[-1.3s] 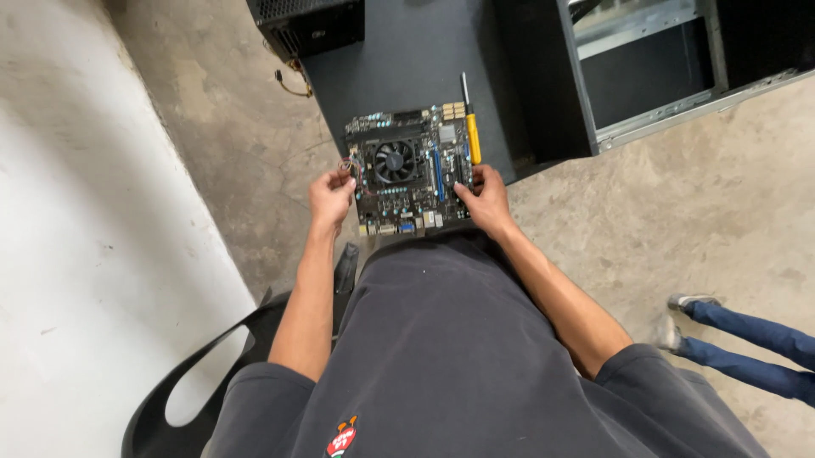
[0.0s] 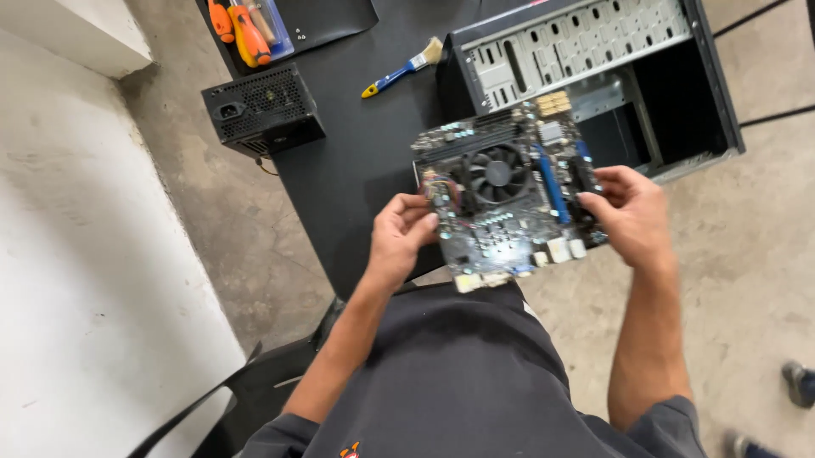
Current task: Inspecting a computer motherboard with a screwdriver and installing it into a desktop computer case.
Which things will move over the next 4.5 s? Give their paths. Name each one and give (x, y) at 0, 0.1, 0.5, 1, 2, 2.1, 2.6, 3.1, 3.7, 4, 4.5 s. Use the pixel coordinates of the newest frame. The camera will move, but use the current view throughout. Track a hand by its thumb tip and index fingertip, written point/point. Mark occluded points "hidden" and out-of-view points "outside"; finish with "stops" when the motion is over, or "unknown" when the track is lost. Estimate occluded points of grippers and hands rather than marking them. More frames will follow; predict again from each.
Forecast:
computer motherboard with CPU fan: (507, 193) (550, 185) (616, 156) (579, 143) (564, 153) (564, 156) (561, 159) (562, 159) (569, 153) stops
left hand: (436, 215)/(428, 206) (482, 206)/(473, 198) (564, 174)/(550, 166) (531, 165)/(525, 161) (527, 160)/(521, 156) (528, 162)/(522, 158) (518, 171)/(514, 166) (528, 164)/(512, 153) (586, 107)/(554, 97) (582, 98)/(547, 117) (589, 91)/(552, 95)
right hand: (580, 195)/(590, 175) (626, 182)/(633, 167) (697, 137)/(696, 129) (648, 131)/(661, 126) (621, 147)/(629, 135) (622, 146)/(630, 135) (623, 147)/(631, 137) (617, 153)/(623, 140) (619, 152)/(627, 134) stops

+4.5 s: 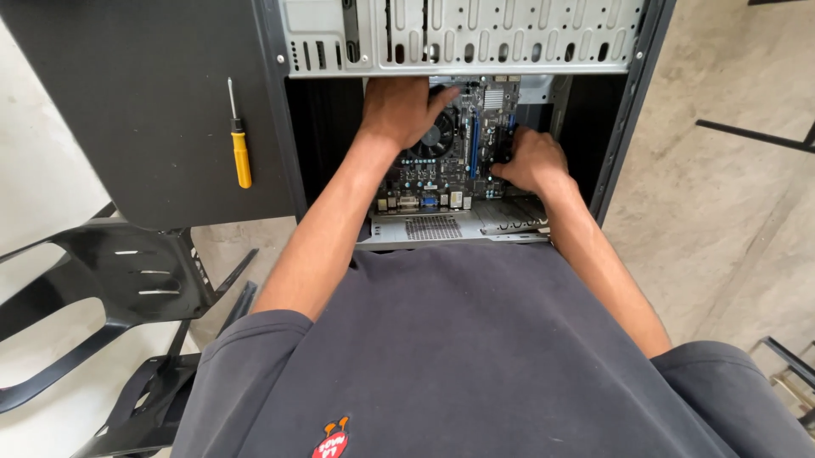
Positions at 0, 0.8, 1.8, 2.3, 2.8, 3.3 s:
computer motherboard with CPU fan: (442, 142) (442, 143) (442, 143) (445, 140) (426, 148) (426, 148)
left hand: (461, 89)/(432, 64) (454, 92)/(417, 100) (452, 96)/(422, 86) (446, 103)/(421, 80) (329, 224)/(331, 204) outside
right hand: (490, 171)/(516, 152) (491, 173)/(521, 127) (488, 176)/(517, 138) (495, 179)/(514, 159) outside (230, 104)/(232, 93)

